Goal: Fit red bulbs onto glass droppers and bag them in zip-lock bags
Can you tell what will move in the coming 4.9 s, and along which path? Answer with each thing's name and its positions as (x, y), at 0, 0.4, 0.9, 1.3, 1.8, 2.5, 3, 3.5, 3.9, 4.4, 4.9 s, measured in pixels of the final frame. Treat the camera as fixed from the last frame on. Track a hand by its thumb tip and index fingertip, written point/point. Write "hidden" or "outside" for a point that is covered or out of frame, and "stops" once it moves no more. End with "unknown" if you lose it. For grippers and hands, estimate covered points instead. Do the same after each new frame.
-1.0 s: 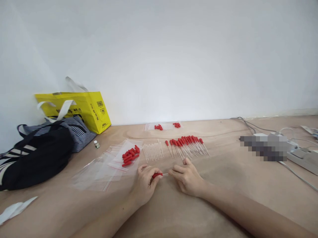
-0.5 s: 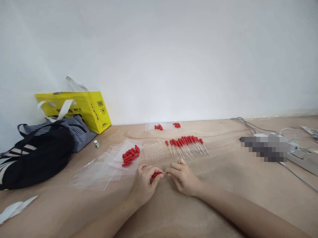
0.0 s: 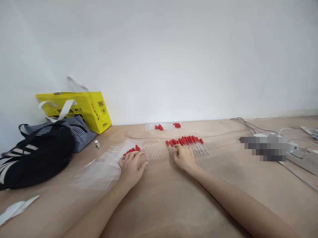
red rubber bulb: hidden hidden hidden hidden (149, 165) (156, 170) (157, 172) (161, 176) (161, 175) (156, 173) (156, 174)
glass dropper tube: hidden hidden hidden hidden hidden (172, 167) (167, 171) stops
left hand: (145, 162)/(145, 155) (135, 160)/(134, 154) (138, 156)/(139, 155) (138, 155)/(139, 157) (150, 165)/(151, 167) (159, 171)/(160, 171) (162, 171)/(163, 174) (162, 176)/(166, 178) (163, 173)/(165, 175) (161, 173)/(160, 175) (162, 174)/(162, 178)
right hand: (176, 151)/(175, 149) (174, 147)/(174, 148) (164, 147)/(166, 147) (164, 149)/(165, 149) (162, 148)/(164, 149) (179, 169)/(173, 169) (176, 175)/(169, 175) (180, 175)/(170, 175) (172, 175)/(167, 177) (177, 171)/(174, 174) (175, 172)/(173, 176)

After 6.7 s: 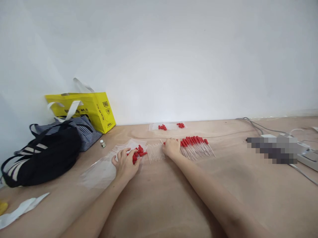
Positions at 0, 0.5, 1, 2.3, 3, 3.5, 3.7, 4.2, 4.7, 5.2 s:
red rubber bulb: hidden hidden hidden (162, 169) (164, 179) (164, 165) (172, 142) hidden hidden hidden
glass dropper tube: hidden hidden hidden (172, 170) (173, 176) (172, 167) (179, 147) hidden hidden hidden
left hand: (138, 157)/(137, 152) (141, 156)/(141, 153) (142, 154)/(143, 154) (164, 169)/(166, 171) (169, 177)/(169, 180) (163, 169)/(164, 164) (156, 164)/(155, 155) (142, 158)/(139, 153) (142, 151)/(138, 149) (140, 146)/(139, 150)
right hand: (165, 144)/(167, 145) (167, 144)/(167, 144) (169, 141)/(169, 143) (180, 173)/(173, 174) (183, 177)/(174, 179) (180, 168)/(174, 167) (182, 152)/(180, 149) (177, 148)/(180, 149) (171, 149)/(173, 150) (168, 148)/(170, 149)

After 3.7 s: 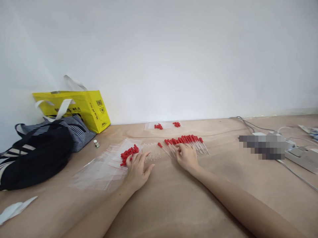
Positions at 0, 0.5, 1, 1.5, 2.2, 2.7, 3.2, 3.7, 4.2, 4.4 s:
red rubber bulb: hidden hidden hidden hidden (155, 173) (160, 166) (159, 166) (160, 172) (159, 171) (160, 164)
glass dropper tube: hidden hidden hidden hidden (162, 146) (171, 165) (168, 167) (168, 171) (167, 170) (169, 166)
left hand: (152, 164)/(151, 154) (137, 158)/(135, 153) (138, 151)/(134, 149) (136, 146)/(134, 150) (158, 174)/(157, 171) (161, 167)/(162, 167) (161, 167)/(163, 169) (163, 172)/(164, 175) (163, 171)/(163, 173) (160, 166)/(160, 163)
right hand: (178, 152)/(175, 149) (173, 147)/(176, 148) (166, 149)/(169, 150) (164, 147)/(166, 148) (167, 148)/(167, 150) (180, 168)/(171, 165) (176, 171)/(168, 169) (178, 173)/(172, 175) (173, 171)/(167, 171) (176, 167)/(170, 165)

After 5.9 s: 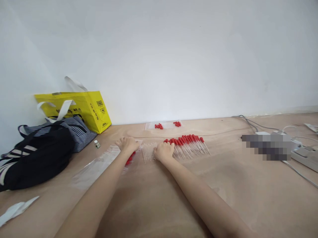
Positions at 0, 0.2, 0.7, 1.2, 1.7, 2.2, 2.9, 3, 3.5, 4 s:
red rubber bulb: hidden (143, 145) (157, 166) (159, 168) (162, 172) (160, 176) (180, 141) (180, 142) hidden hidden
glass dropper tube: hidden hidden (172, 158) (167, 168) (167, 172) (167, 173) (184, 147) (184, 148) hidden hidden
left hand: (138, 142)/(137, 144) (144, 146)/(143, 147) (157, 167)/(160, 168) (161, 168)/(163, 169) (163, 172)/(164, 175) (164, 174)/(164, 178) (138, 156)/(134, 149) (138, 157)/(131, 149) unknown
right hand: (157, 148)/(160, 149) (157, 148)/(159, 150) (178, 160)/(172, 160) (175, 172)/(167, 169) (179, 173)/(170, 174) (173, 174)/(168, 177) (185, 147)/(183, 145) (185, 147)/(183, 147) (168, 148)/(168, 149) (159, 150)/(159, 149)

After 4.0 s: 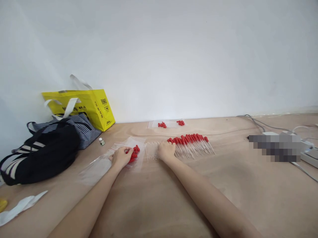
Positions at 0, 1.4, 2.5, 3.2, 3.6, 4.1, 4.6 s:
red rubber bulb: (127, 151) (162, 170) (163, 170) (169, 150) (178, 140) hidden hidden
glass dropper tube: hidden (177, 164) (172, 170) (178, 155) (181, 146) hidden hidden
left hand: (133, 148)/(133, 150) (164, 172)/(167, 168) (167, 170)/(168, 172) (155, 159)/(154, 153) (142, 158)/(135, 148) (136, 156)/(135, 154) (141, 152)/(140, 153)
right hand: (162, 148)/(162, 148) (184, 167)/(177, 165) (183, 173)/(175, 173) (183, 159)/(178, 156) (180, 146)/(179, 145) (168, 148)/(168, 149) (158, 148)/(160, 149)

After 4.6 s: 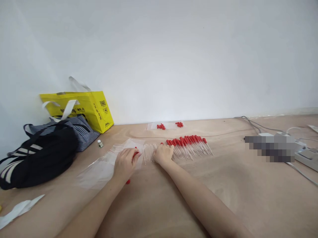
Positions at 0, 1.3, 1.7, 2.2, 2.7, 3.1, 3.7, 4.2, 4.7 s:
red rubber bulb: (136, 154) (162, 169) (164, 173) (165, 175) (162, 159) (167, 143) hidden hidden hidden
glass dropper tube: hidden (173, 171) (171, 173) (170, 174) (170, 162) (170, 149) hidden hidden hidden
red rubber bulb: (128, 182) (122, 184) (122, 184) (122, 184) (123, 184) (124, 185) (154, 171) (153, 174) (160, 169)
left hand: (140, 153)/(140, 155) (166, 170)/(167, 167) (166, 173)/(167, 175) (166, 175)/(168, 178) (154, 174)/(155, 160) (120, 190)/(125, 180) (154, 172)/(156, 170) (156, 175)/(158, 176) (162, 169)/(164, 166)
right hand: (157, 150)/(160, 151) (179, 174)/(173, 174) (182, 175)/(175, 175) (179, 176)/(170, 176) (176, 165)/(171, 163) (171, 151)/(170, 150) (158, 151)/(159, 150) (163, 150)/(162, 149) (183, 173)/(177, 174)

